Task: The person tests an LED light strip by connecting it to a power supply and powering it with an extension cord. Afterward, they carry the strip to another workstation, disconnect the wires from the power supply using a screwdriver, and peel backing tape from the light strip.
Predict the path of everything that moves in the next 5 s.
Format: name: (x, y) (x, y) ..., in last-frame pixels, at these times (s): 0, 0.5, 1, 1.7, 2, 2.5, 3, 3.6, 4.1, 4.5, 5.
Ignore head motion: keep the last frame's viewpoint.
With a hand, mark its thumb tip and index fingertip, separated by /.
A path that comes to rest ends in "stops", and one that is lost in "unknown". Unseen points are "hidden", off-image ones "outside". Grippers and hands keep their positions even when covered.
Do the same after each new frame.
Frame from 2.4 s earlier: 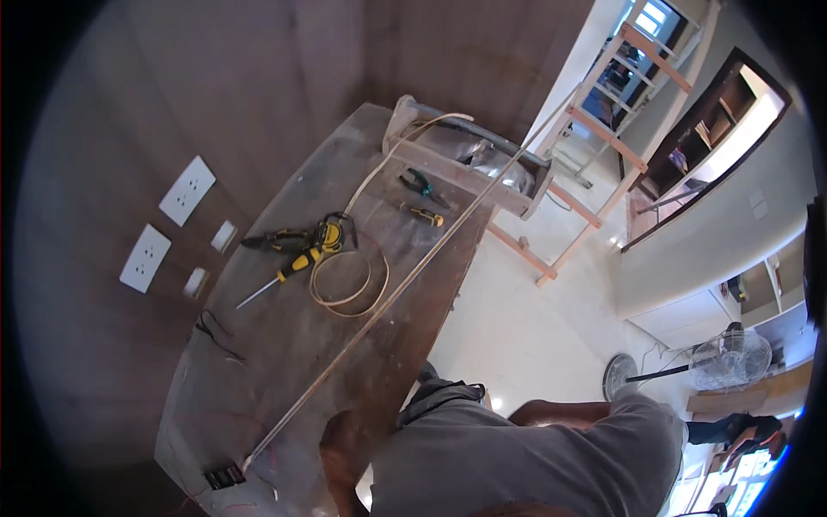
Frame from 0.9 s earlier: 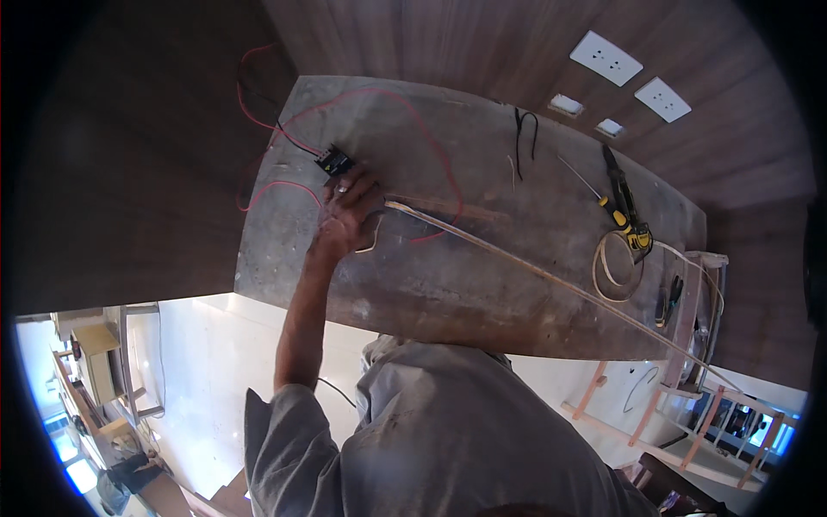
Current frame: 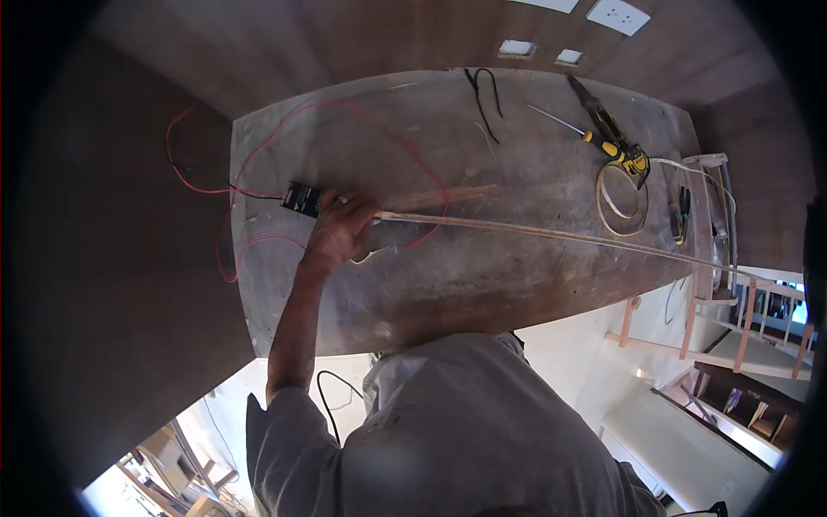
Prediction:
black power supply: (306, 200) (328, 206) (355, 223) (360, 239) (356, 242) (345, 235) stops
long yellow and black screwdriver: (592, 138) (592, 138) (592, 138) (596, 135) (591, 130) (435, 199) (401, 213) (402, 210) (403, 207) (354, 231) (345, 246)
left hand: (367, 217)/(376, 208) (378, 251)/(387, 241) (401, 269)/(416, 248) (356, 256)/(368, 216) (357, 261)/(361, 218) (407, 287)/(385, 252) (435, 287)/(406, 252) (435, 286)/(404, 252) (435, 286)/(405, 253) (435, 287)/(405, 254) (384, 267)/(353, 236)

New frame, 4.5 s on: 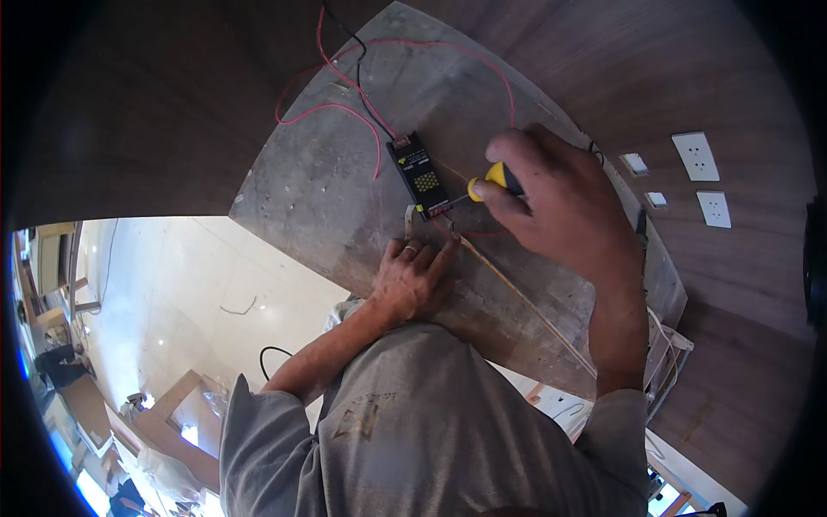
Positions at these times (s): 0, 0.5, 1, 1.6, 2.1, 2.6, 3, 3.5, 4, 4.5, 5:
long yellow and black screwdriver: (483, 189) (470, 193) (492, 192) (505, 197) (507, 194) (507, 194) (506, 197) (506, 199) (506, 193) (474, 201) (494, 195)
left hand: (450, 278)/(455, 234) (425, 228)/(428, 182) (420, 225)/(431, 175) (420, 225)/(429, 175) (419, 227)/(430, 174) (420, 226)/(429, 174) (419, 227)/(430, 174) (419, 227)/(430, 174) (421, 225)/(431, 178) (422, 224)/(434, 176) (420, 232)/(430, 189)
right hand: (490, 183)/(511, 158) (485, 198)/(496, 179) (508, 206)/(504, 176) (534, 210)/(522, 186) (537, 206)/(529, 181) (536, 207)/(529, 184) (535, 209)/(527, 186) (536, 211)/(528, 187) (528, 203)/(529, 174) (495, 215)/(492, 195) (500, 204)/(501, 164)

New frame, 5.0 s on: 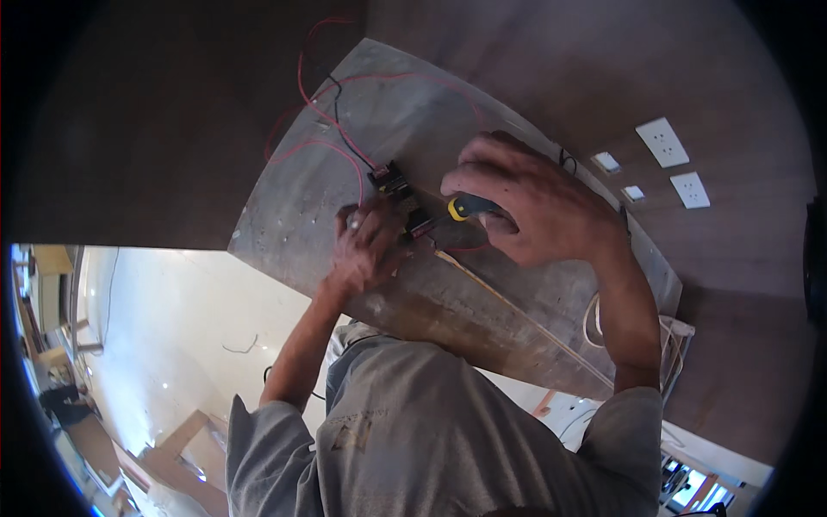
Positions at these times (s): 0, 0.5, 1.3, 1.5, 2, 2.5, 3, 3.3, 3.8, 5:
long yellow and black screwdriver: (461, 207) (461, 212) (474, 217) (472, 216) (450, 244) (451, 223) (457, 219) (463, 220) (462, 217) (434, 225)
left hand: (405, 253)/(408, 212) (432, 281)/(429, 240) (418, 280)/(424, 243) stops
right hand: (465, 213)/(461, 177) (469, 216)/(463, 186) (491, 218)/(496, 191) (488, 217)/(494, 189) (478, 262)/(468, 249) (470, 228)/(469, 202) (479, 220)/(478, 194) (485, 220)/(485, 194) (483, 218)/(483, 190) (452, 234)/(447, 206)

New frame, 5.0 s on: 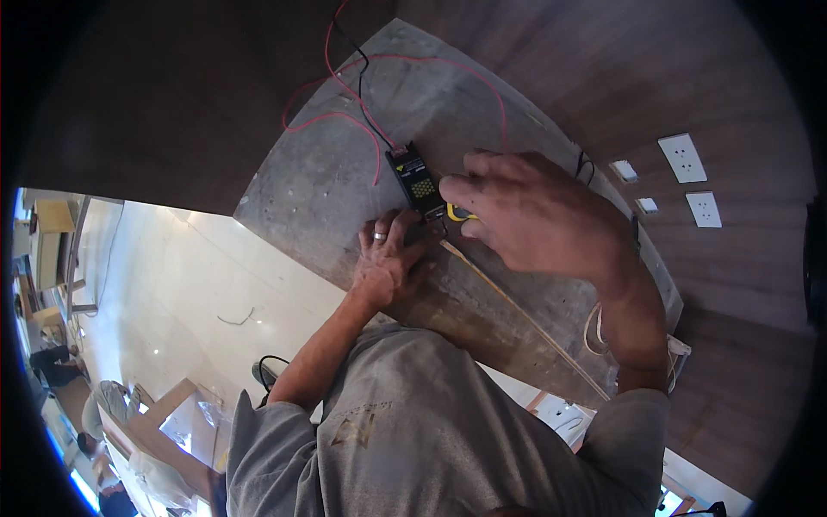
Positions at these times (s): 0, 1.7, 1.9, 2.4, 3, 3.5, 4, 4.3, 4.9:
long LED light strip: (550, 340) (550, 340) (550, 340) (609, 393) (616, 417) (618, 424) (594, 400) (575, 371) (567, 393)
long yellow and black screwdriver: (457, 211) (574, 205) (564, 228) (549, 230) stops
left hand: (427, 264)/(437, 232) (426, 261)/(432, 237) (415, 245)/(424, 219) (440, 252)/(454, 244) (401, 239)/(416, 231) (503, 331)/(519, 314) (541, 429)/(554, 417) (503, 377)/(502, 365) (405, 260)/(415, 237)
right hand: (474, 222)/(472, 193) (585, 228)/(598, 204) (567, 241)/(580, 231) (554, 345)/(564, 338) (606, 417)/(597, 400) (610, 406)/(604, 402) (606, 407)/(604, 399) (612, 405)/(614, 395) (619, 407)/(618, 399)

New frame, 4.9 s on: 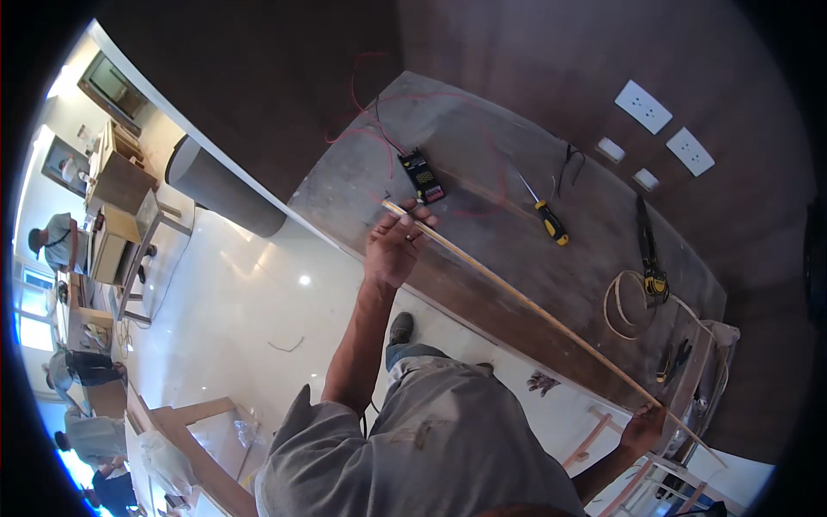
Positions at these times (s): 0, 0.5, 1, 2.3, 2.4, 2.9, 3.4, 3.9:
long LED light strip: (566, 331) (517, 305) (518, 307) (521, 315) stops
left hand: (403, 213)/(411, 199) (399, 215)/(401, 194) (380, 214)/(385, 192) (387, 215)/(386, 215) (388, 216)/(387, 215) (382, 215)/(387, 215) (378, 211)/(389, 219) (378, 218)/(386, 214)
right hand: (665, 408)/(663, 399) (572, 351)/(548, 345) (583, 328)/(567, 315) (578, 332)/(562, 322) stops

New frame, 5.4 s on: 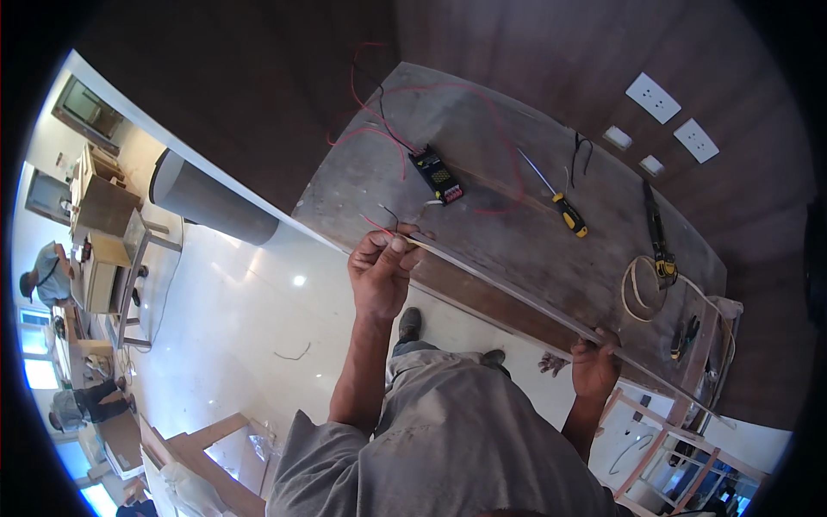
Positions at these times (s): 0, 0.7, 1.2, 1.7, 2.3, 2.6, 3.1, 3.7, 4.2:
long LED light strip: (576, 326) (577, 326) (584, 327) (585, 327) (585, 332) (585, 334) (587, 335) (596, 343) (633, 371)
left hand: (395, 240)/(400, 238) (408, 232)/(405, 231) (419, 226)/(418, 230) (418, 225)/(417, 225) (414, 231)/(412, 231) (412, 236)/(412, 234) (420, 239)/(418, 239) (420, 241)/(417, 243) (501, 299)/(510, 258)
right hand: (610, 349)/(603, 328) (613, 345)/(604, 324) (611, 331)/(601, 324) (608, 330)/(599, 325) (607, 335)/(597, 333) (605, 336)/(595, 333) (608, 338)/(596, 336) (607, 342)/(592, 338) (597, 345)/(586, 339)

